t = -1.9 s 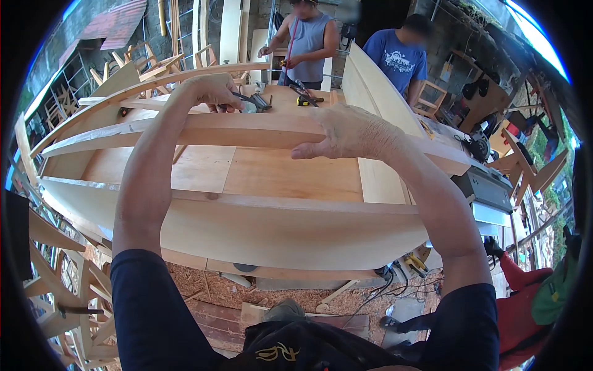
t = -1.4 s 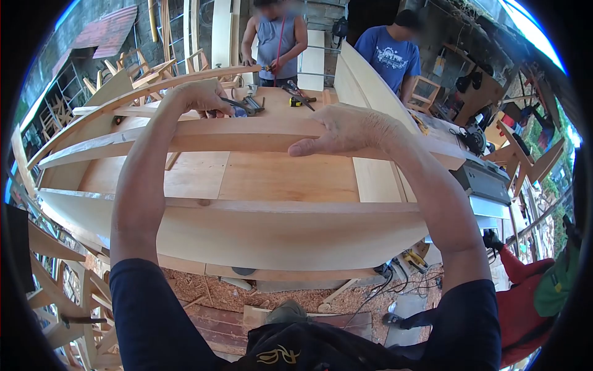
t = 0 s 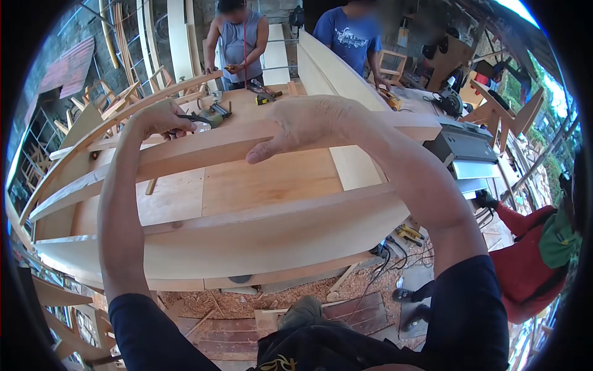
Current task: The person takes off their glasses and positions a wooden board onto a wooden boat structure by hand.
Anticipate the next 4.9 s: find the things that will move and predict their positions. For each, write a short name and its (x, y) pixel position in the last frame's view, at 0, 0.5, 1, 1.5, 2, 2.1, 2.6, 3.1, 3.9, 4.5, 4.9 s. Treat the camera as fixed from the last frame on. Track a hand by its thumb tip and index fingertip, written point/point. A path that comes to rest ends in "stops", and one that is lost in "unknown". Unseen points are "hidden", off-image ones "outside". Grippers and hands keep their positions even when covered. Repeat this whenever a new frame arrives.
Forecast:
right hand: (255, 164)/(277, 136) (255, 165)/(272, 140) (265, 173)/(295, 132) (257, 172)/(288, 136) (248, 159)/(290, 135) (249, 160)/(290, 135) (249, 157)/(288, 131) (250, 159)/(286, 133) (247, 160)/(286, 135) (249, 159)/(285, 132) (249, 160)/(290, 134)

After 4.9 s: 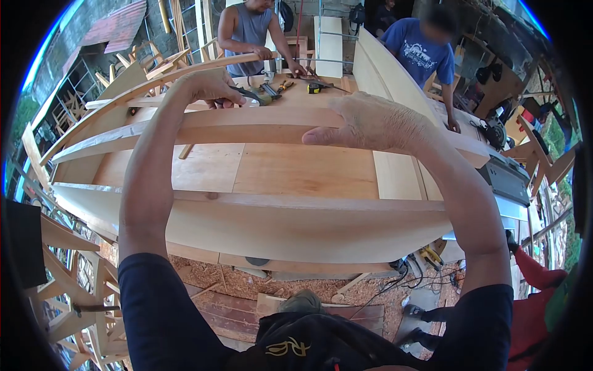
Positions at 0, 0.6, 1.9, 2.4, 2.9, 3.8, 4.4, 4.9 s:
right hand: (306, 146)/(348, 130) (314, 153)/(350, 128) stops

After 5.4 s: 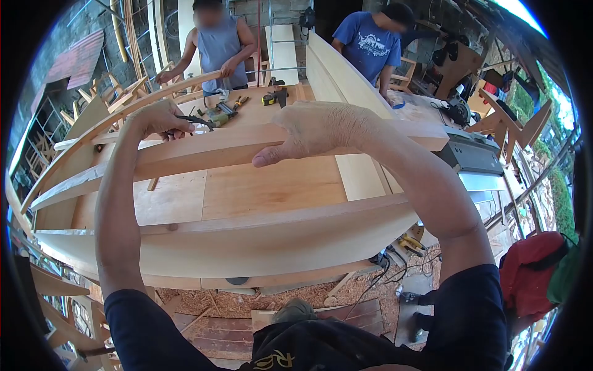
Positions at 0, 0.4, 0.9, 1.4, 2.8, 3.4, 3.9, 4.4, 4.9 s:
black-framed glasses: (196, 122) (196, 123) (197, 123) (211, 127) hidden hidden hidden hidden hidden
left hand: (190, 129)/(183, 134) (191, 129)/(184, 135) (191, 128)/(184, 134) (213, 138)/(201, 140) (200, 146)/(203, 142) (203, 146)/(206, 143) (207, 145)/(207, 144) (201, 150)/(201, 146) (200, 152)/(199, 148)
right hand: (255, 173)/(293, 142) (254, 173)/(289, 143) (254, 174)/(292, 145) (258, 170)/(287, 144) (268, 174)/(298, 144) (265, 172)/(281, 143) (273, 170)/(283, 143) (271, 173)/(290, 144) (268, 175)/(298, 146)

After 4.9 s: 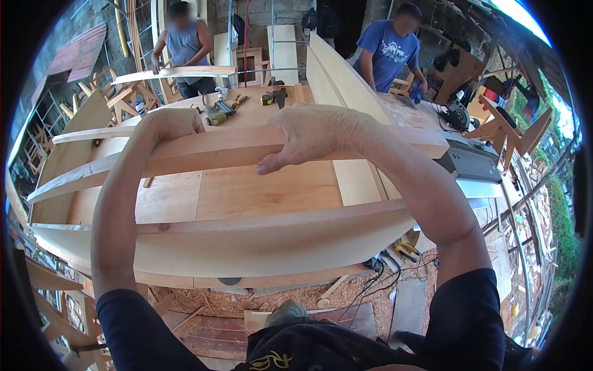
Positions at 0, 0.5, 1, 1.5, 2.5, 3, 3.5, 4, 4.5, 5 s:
left hand: (195, 151)/(194, 146) (194, 149)/(193, 146) (193, 151)/(193, 148) (192, 151)/(193, 148) (196, 150)/(195, 146) (195, 150)/(194, 147) (204, 148)/(202, 143) (201, 142)/(201, 133) (190, 146)/(192, 142) (188, 149)/(190, 145)
right hand: (262, 177)/(293, 148) (261, 179)/(288, 151) (264, 176)/(289, 147) (265, 176)/(295, 148) (266, 106)/(299, 109) (258, 115)/(294, 118) (261, 116)/(299, 115) (288, 97)/(297, 92) (257, 119)/(292, 120) (255, 159)/(305, 140)

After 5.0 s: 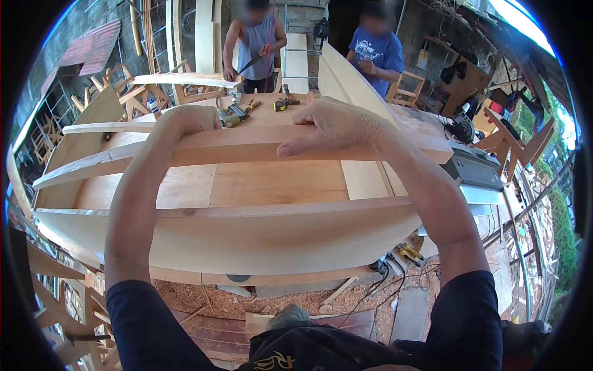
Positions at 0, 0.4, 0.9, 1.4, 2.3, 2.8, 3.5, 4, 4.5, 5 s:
black-framed glasses: hidden hidden hidden hidden (231, 134) (225, 138) (209, 130) (211, 132) stops
right hand: (282, 153)/(326, 140) (287, 123)/(309, 123) (310, 105)/(290, 82) (266, 128)/(288, 128) (261, 139)/(288, 139) (260, 158)/(279, 137) (285, 126)/(292, 99) unknown

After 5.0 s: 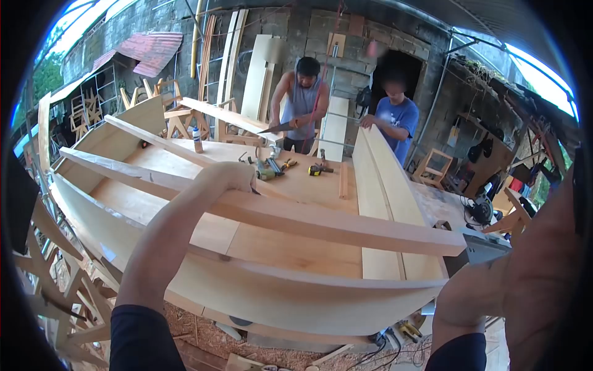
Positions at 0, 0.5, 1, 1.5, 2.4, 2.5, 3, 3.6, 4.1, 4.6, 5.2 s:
right hand: (400, 302)/(479, 209) (344, 160)/(343, 150) (325, 203)/(338, 204) (311, 244)/(325, 223) (314, 248)/(328, 227) (311, 246)/(330, 226) (315, 249)/(338, 229) (318, 247)/(338, 218) (314, 246)/(345, 225) (321, 251)/(329, 209) (319, 249)/(334, 221)

